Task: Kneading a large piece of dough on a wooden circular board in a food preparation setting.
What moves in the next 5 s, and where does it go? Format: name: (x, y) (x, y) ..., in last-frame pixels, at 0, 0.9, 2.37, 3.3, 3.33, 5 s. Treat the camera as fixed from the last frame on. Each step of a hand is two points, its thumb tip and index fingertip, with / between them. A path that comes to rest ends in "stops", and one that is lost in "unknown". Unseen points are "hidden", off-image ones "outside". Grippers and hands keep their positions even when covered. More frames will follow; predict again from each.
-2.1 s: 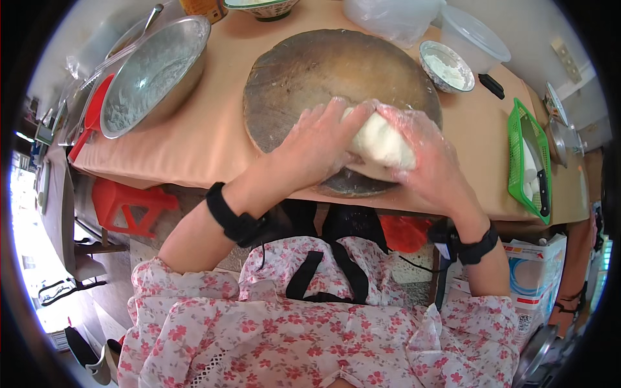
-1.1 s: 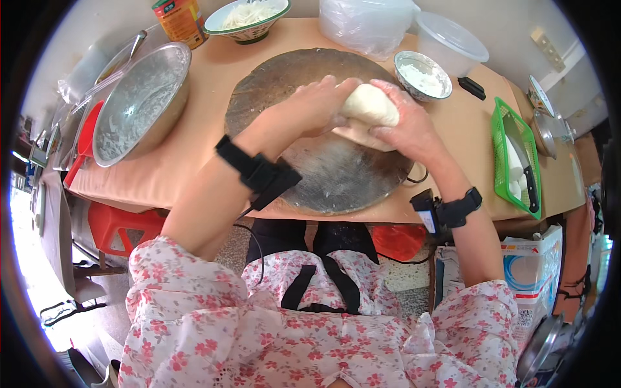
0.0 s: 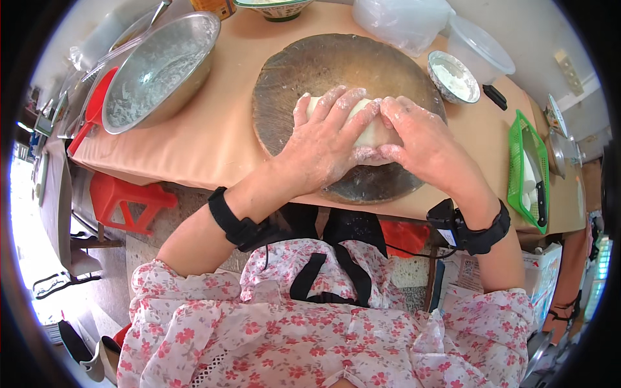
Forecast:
large piece of white dough: (357, 128) (366, 105) (362, 100) (357, 122) (356, 122) (364, 114)
left hand: (365, 147)/(375, 103) (365, 84)/(360, 68) (352, 87)/(349, 73) (348, 147)/(363, 128) (348, 148)/(363, 129) (361, 108)/(365, 78)
right hand: (382, 146)/(383, 115) (376, 84)/(385, 75) (382, 84)/(383, 82) (383, 146)/(386, 133) (382, 147)/(384, 134) (376, 115)/(380, 82)

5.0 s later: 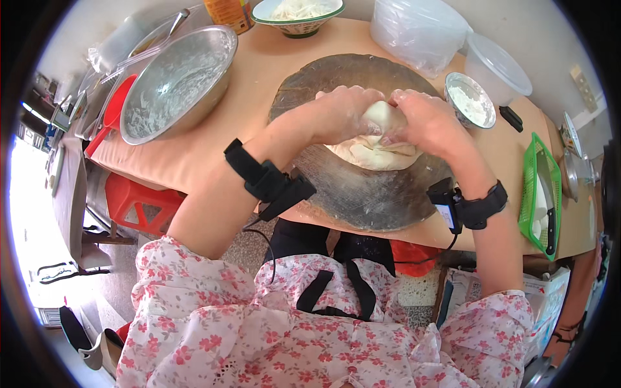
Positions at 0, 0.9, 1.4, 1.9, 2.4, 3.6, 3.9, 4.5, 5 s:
large piece of white dough: (376, 138) (374, 154) (370, 146) (433, 148) (430, 110) (364, 144) (364, 145) (367, 147) (373, 143)
left hand: (374, 132)/(379, 101) (349, 176)/(371, 144) (339, 168)/(375, 123) (407, 165)/(444, 127) (406, 121)/(422, 82) (338, 182)/(330, 132) (345, 182)/(336, 134) (356, 189)/(344, 136) (375, 179)/(349, 116)
right hand: (389, 139)/(394, 106) (396, 178)/(389, 152) (384, 173)/(387, 128) (444, 168)/(454, 132) (464, 181)/(474, 155) (447, 156)/(451, 139) (423, 158)/(432, 137) (376, 106)/(387, 91) (367, 124)/(380, 102)

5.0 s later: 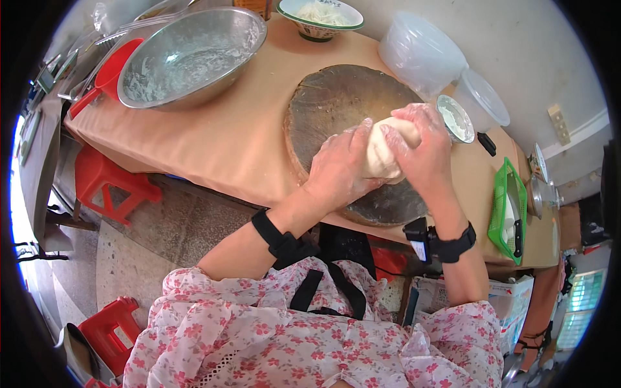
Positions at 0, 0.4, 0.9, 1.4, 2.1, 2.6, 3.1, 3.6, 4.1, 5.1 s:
large piece of white dough: (386, 149) (380, 162) (378, 155) (388, 144) (385, 164) (381, 148) (386, 144) (392, 161) (387, 162) (386, 150)
left hand: (380, 182)/(367, 123) (376, 183)/(366, 132) (376, 191)/(365, 130) (382, 180)/(364, 122) (373, 188)/(366, 131) (382, 184)/(364, 124) (381, 176)/(364, 117) (376, 187)/(368, 123) (374, 196)/(369, 134) (367, 179)/(361, 122)
right hand: (388, 132)/(401, 115) (373, 163)/(376, 152) (381, 149)/(377, 134) (401, 97)/(388, 104) (364, 186)/(373, 156) (378, 127)/(383, 118) (380, 97)/(384, 99) (404, 153)/(406, 135) (380, 173)/(387, 139) (391, 133)/(398, 120)

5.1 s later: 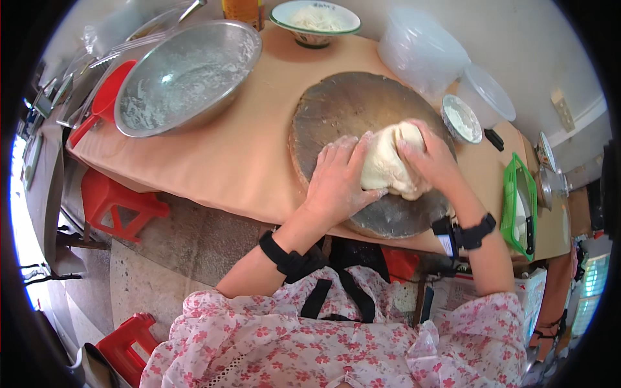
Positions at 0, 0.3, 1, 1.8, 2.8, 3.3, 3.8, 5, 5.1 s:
large piece of white dough: (394, 160) (401, 176) (395, 174) (396, 178) (393, 144) (382, 142) hidden (380, 145) (385, 144)
left hand: (376, 190)/(367, 134) (373, 177)/(364, 139) (366, 176)/(363, 149) (364, 175)/(363, 150) (391, 157)/(395, 119) (369, 181)/(378, 141) unknown
right hand: (398, 142)/(404, 126) (420, 175)/(426, 159) (414, 175)/(419, 158) (419, 174)/(428, 153) (413, 182)/(410, 164) (459, 147)/(459, 137) (466, 144)/(459, 140) (455, 124)/(453, 121) (456, 125)/(454, 121)

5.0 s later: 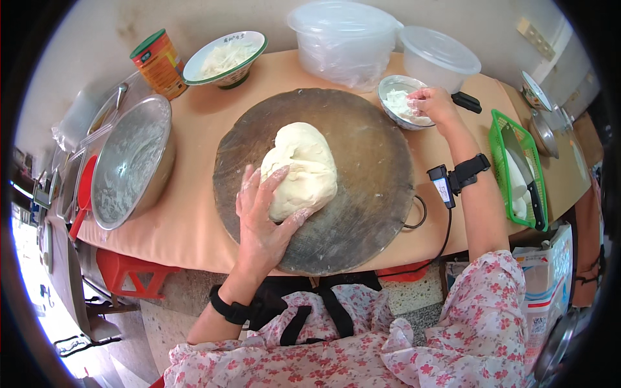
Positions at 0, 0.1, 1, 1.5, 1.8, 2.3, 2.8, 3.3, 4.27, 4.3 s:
large piece of white dough: (300, 172) (305, 169) (338, 170) (330, 176) (330, 177) (327, 180) (332, 176) (329, 177) (314, 176) (314, 177)
left hand: (303, 212)/(286, 170) (304, 211)/(292, 172) (350, 226)/(360, 214) (354, 223)/(360, 213) (358, 226)/(360, 218) (354, 228)/(360, 217) (351, 227)/(360, 217) (343, 226)/(357, 213) (341, 215)/(337, 185) (339, 215)/(333, 184)
right hand: (410, 103)/(407, 100) (412, 103)/(408, 99) (383, 97)/(376, 91) (336, 163)/(331, 157) (342, 159)/(333, 150) (342, 157)/(340, 152) (358, 158)/(350, 154) (368, 177)/(356, 159) (345, 162)/(335, 132) (340, 161)/(330, 131)

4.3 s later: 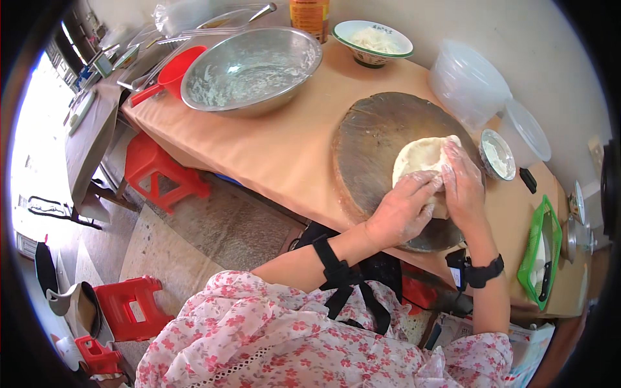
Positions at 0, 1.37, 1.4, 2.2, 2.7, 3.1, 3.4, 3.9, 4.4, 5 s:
large piece of white dough: (425, 170) (418, 165) (419, 165) (420, 169) (426, 170) (426, 170) (426, 175) (426, 180) (421, 177) (427, 188)
left hand: (428, 208)/(441, 181) (419, 207)/(415, 158) (420, 208)/(417, 159) (417, 198)/(408, 158) (419, 205)/(434, 167) (419, 202)/(427, 166) (411, 213)/(425, 180) (413, 224)/(430, 193) (407, 218)/(426, 183) (432, 190)/(446, 158)
right hand: (448, 168)/(449, 144) (422, 169)/(422, 152) (423, 169)/(422, 152) (426, 155)/(424, 142) (431, 140)/(434, 137) (443, 159)/(446, 140) (443, 194)/(441, 180) (453, 196)/(455, 194) (442, 179)/(441, 180) (453, 201)/(458, 179)

